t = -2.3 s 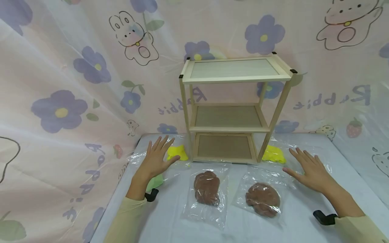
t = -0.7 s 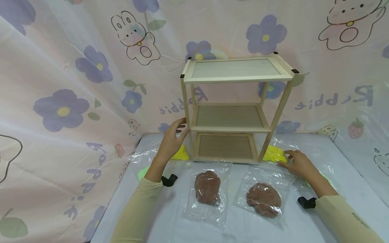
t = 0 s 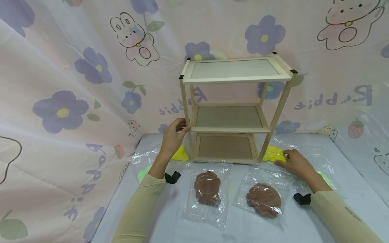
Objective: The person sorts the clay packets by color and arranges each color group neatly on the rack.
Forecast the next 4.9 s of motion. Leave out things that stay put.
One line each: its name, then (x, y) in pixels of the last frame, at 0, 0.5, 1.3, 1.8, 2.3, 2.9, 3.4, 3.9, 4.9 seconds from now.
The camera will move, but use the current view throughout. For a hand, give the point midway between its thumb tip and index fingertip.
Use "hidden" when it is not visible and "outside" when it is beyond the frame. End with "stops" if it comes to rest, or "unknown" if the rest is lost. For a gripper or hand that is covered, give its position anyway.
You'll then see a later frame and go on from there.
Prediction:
yellow clay packet: (274, 155) (274, 155) (280, 154) (287, 147) (295, 140) (305, 126) (319, 112) (331, 93) (265, 69)
right hand: (283, 159) (284, 158) (291, 153) (298, 149) (310, 144) (323, 131) (341, 116) (352, 95) (284, 69)

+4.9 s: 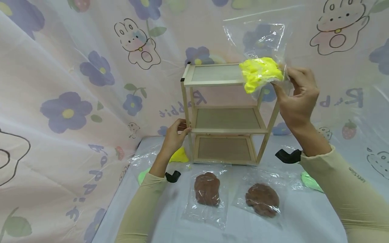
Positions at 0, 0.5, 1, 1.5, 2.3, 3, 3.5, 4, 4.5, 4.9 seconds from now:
yellow clay packet: (261, 72) (241, 65) (225, 65) (216, 71) (208, 73) stops
left hand: (192, 126) (192, 126) (192, 126) (192, 126) (192, 126) (192, 126) (192, 126) (190, 130) (183, 139) (178, 146)
right hand: (280, 72) (255, 61) (235, 60) (227, 68) (223, 76) (218, 71) (227, 71) (250, 81) (267, 94) (279, 106)

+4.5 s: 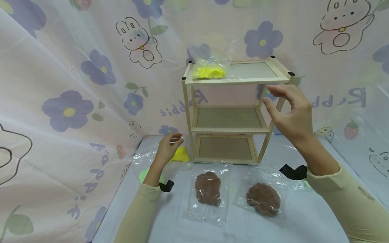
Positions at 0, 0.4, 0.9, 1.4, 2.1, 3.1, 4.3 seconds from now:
left hand: (184, 138) (179, 145) (174, 151) (170, 155) (171, 158) (174, 155) (173, 150)
right hand: (269, 94) (281, 105) (285, 114) (284, 117) (276, 121) stops

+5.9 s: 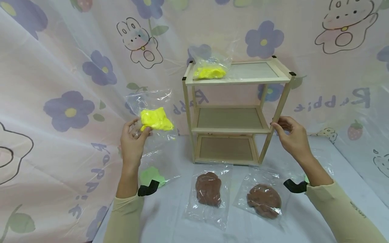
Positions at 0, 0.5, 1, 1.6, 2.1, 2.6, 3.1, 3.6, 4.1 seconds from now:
yellow clay packet: (156, 119) (157, 105) (175, 93) (206, 80) (221, 67) (235, 51) (246, 47) (249, 51) (250, 62)
left hand: (145, 123) (144, 110) (162, 98) (194, 84) (210, 68) (225, 51) (238, 44) (245, 48) (246, 56)

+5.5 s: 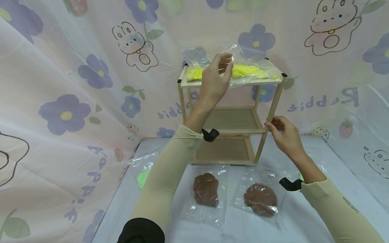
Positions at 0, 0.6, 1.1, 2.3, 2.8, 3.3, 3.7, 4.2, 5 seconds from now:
light green clay packet: (142, 179) (142, 179) (142, 179) (142, 179) (142, 179) (142, 179) (142, 179) (152, 176) (151, 174)
left hand: (235, 59) (228, 71) (217, 94) (169, 141) (157, 157) (148, 173) (144, 183) (149, 184) (145, 186)

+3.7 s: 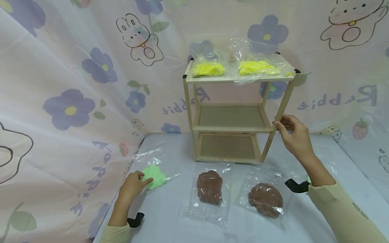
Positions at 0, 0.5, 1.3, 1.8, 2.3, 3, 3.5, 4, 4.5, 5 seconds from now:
light green clay packet: (154, 176) (156, 175) (156, 174) (158, 172) (158, 169) (159, 155) (159, 149) (152, 145) (153, 147) (182, 152)
left hand: (149, 179) (153, 180) (149, 182) (151, 175) (152, 169) (152, 160) (150, 156) (144, 157) (142, 160) (168, 162)

